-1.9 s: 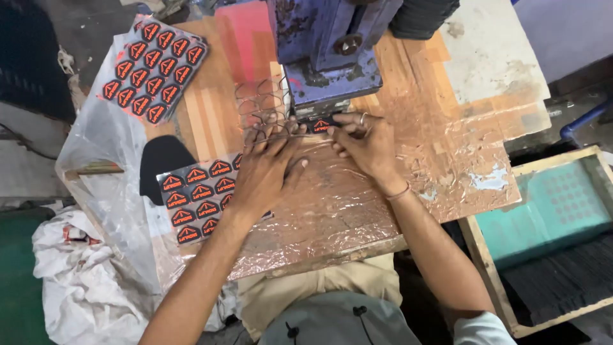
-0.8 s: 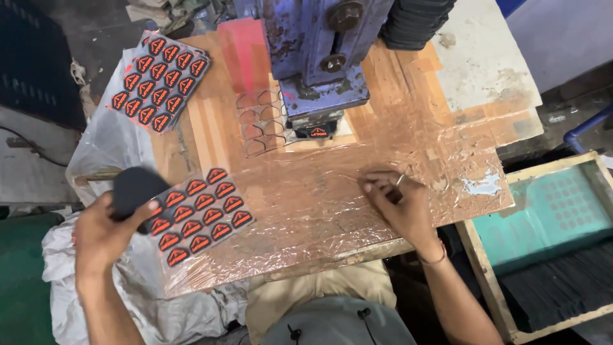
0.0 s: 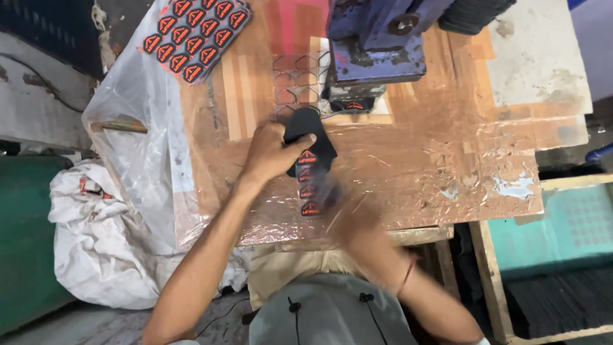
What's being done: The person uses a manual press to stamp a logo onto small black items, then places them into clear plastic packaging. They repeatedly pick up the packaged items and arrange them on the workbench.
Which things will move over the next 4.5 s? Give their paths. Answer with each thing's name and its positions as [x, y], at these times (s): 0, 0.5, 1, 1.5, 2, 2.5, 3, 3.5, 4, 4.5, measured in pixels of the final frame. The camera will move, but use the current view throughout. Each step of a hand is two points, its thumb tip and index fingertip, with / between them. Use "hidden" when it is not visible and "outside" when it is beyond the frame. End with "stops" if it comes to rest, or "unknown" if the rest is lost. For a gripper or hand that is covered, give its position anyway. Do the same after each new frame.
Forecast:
nearly empty clear logo sheet: [305, 86] [305, 86] [305, 86] [308, 93] [219, 135] [213, 146] stops
sheet of orange logos: [314, 187] [430, 169] [431, 178] [494, 159] [494, 159] [494, 159] [494, 159] [494, 159] [502, 173] [390, 100]
black fabric piece: [308, 139] [239, 151] hidden hidden hidden hidden hidden hidden hidden hidden
black fabric piece: [351, 103] [351, 103] [351, 103] [360, 110] [251, 130] [242, 135] stops
left hand: [312, 140]/[302, 139] [246, 158]/[218, 114] [223, 135]/[185, 106] [334, 122]/[349, 108] [243, 170]/[248, 144] [344, 141]/[339, 98] [342, 143]/[336, 101] [344, 146]/[338, 105] [341, 148]/[337, 107] [333, 139]/[333, 104]
right hand: [347, 222]/[344, 210] [460, 152]/[466, 143] [467, 160]/[471, 152] [520, 32]/outside [503, 92]/[509, 89] [353, 152]/[368, 107] [366, 140]/[375, 102] [383, 147]/[405, 138] [523, 187]/[542, 163] [408, 105]/[415, 97]

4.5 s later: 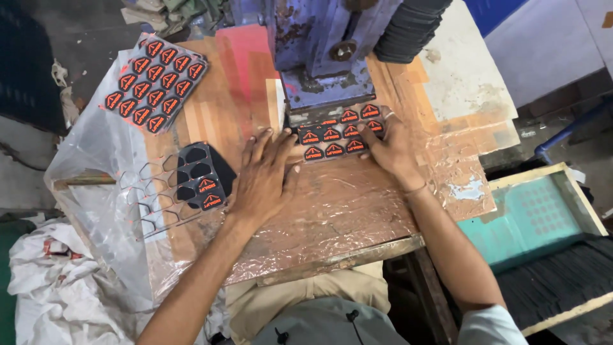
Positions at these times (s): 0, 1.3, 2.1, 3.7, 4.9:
nearly empty clear logo sheet: [176, 192] [192, 200] [297, 294] [428, 170] [428, 170]
sheet of orange logos: [340, 127] [346, 126] [346, 126] [268, 197] [205, 191]
black fabric piece: [205, 176] [214, 189] [291, 196] hidden hidden
black fabric piece: [311, 132] [311, 132] [311, 132] [220, 177] [164, 169]
left hand: [294, 169]/[290, 136] [211, 178]/[196, 148] [289, 178]/[289, 178] [237, 196]/[231, 169] [301, 168]/[289, 133]
right hand: [359, 127]/[365, 119] [394, 180]/[398, 161] [344, 306]/[343, 296] unknown

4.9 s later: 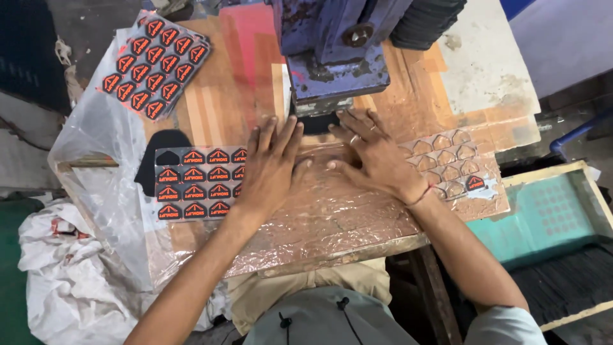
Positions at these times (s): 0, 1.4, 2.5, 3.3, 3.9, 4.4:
nearly empty clear logo sheet: [443, 167] [275, 116] [274, 101] [269, 105] stops
left hand: [310, 161]/[299, 124] [314, 166]/[309, 140] [319, 167]/[308, 124] [321, 167]/[306, 122] [320, 169]/[305, 124] [285, 168]/[272, 128]
right hand: [331, 163]/[334, 124] [319, 130]/[310, 120] [345, 132]/[349, 118] [335, 155]/[339, 118] [336, 156]/[339, 121] [353, 179]/[353, 145]

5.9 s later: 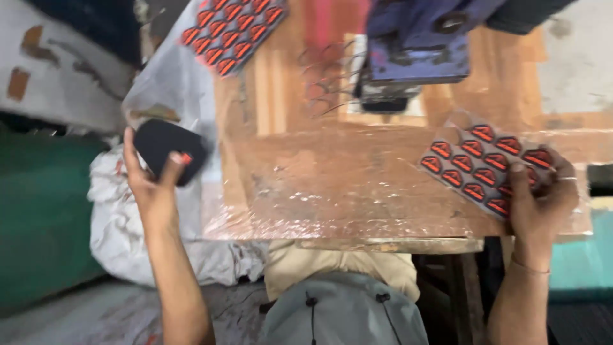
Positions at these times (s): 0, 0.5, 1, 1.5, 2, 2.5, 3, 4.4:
nearly empty clear logo sheet: [330, 79] [330, 79] [336, 92] [237, 128] stops
sheet of orange logos: [484, 168] [489, 169] [538, 171] [538, 171] [538, 171] [538, 171] [580, 209] [429, 91]
black fabric piece: [385, 102] [385, 102] [387, 114] [269, 128] stops
black fabric piece: hidden hidden hidden [463, 105] [393, 100] [397, 100] [392, 102] [392, 102]
left hand: [191, 157]/[147, 130] [349, 140]/[355, 113] [355, 138]/[370, 124] [261, 170]/[264, 155] [372, 140]/[370, 96] [373, 144]/[375, 107] stops
right hand: [512, 165]/[535, 152] [528, 166]/[542, 154] [569, 7]/outside [479, 162]/[484, 140] [391, 149]/[411, 100] [401, 145]/[415, 108] [598, 220]/[604, 217] [452, 95]/[453, 89]

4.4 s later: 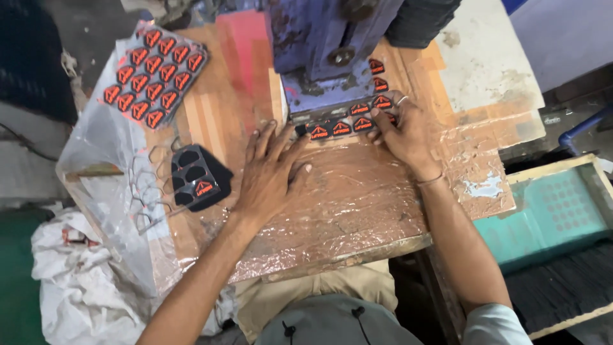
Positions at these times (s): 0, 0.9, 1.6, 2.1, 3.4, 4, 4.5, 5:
nearly empty clear logo sheet: [170, 186] [269, 225] [270, 233] [305, 283] hidden hidden hidden hidden
sheet of orange logos: [350, 110] [347, 119] [347, 119] [347, 119] [347, 119] [331, 125] [254, 161] [209, 162]
sheet of orange logos: [154, 78] [154, 78] [154, 78] [154, 78] [343, 200] [441, 156] stops
black fabric piece: [201, 177] [289, 194] [295, 200] [302, 186] hidden hidden hidden hidden
black fabric piece: [314, 129] [314, 129] [314, 129] [314, 129] [314, 129] [285, 117] [210, 173] [165, 160]
left hand: [308, 167]/[306, 135] [283, 183]/[271, 176] [288, 166]/[268, 195] [316, 195]/[303, 178] [308, 218]/[312, 194] [306, 140]/[286, 97] [231, 199]/[222, 170] [296, 162]/[281, 118]
right hand: [373, 109]/[373, 103] [303, 199]/[301, 180] [300, 201]/[298, 182] [307, 333]/[300, 326] [379, 194]/[377, 170] [444, 20]/outside [450, 133]/[455, 116] [329, 173]/[335, 127]

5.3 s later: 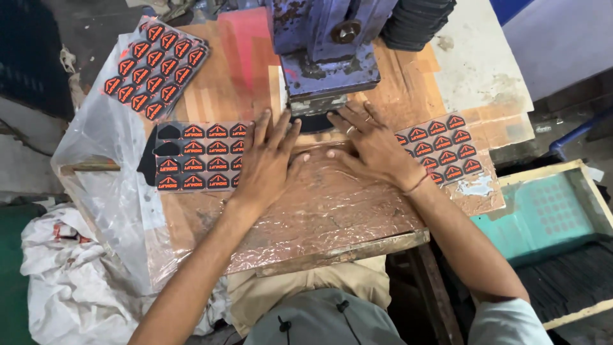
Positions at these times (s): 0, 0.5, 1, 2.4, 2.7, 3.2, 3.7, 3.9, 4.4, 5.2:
sheet of orange logos: [204, 157] [204, 157] [204, 157] [204, 157] [204, 157] [204, 157] [170, 175] [198, 212] [263, 256] [413, 142]
sheet of orange logos: [437, 153] [437, 153] [439, 156] [352, 126] stops
black fabric piece: [159, 153] [159, 153] [159, 153] [159, 153] [159, 153] [159, 153] [122, 169] [158, 215] [268, 166] [127, 176]
left hand: [306, 158]/[296, 121] [308, 157]/[303, 123] [308, 156]/[303, 124] [317, 167]/[301, 122] [315, 167]/[301, 122] [315, 166]/[303, 122] [148, 187]/[127, 181] [176, 232]/[154, 218] [270, 179]/[252, 153] [137, 209]/[105, 199]
right hand: [330, 155]/[333, 114] [330, 148]/[333, 114] [436, 160]/[471, 138] [374, 127]/[385, 113] [372, 128]/[383, 113] [373, 126]/[384, 109] [394, 175]/[407, 153] [341, 211]/[351, 170] [307, 262]/[291, 245] [438, 152]/[447, 147]

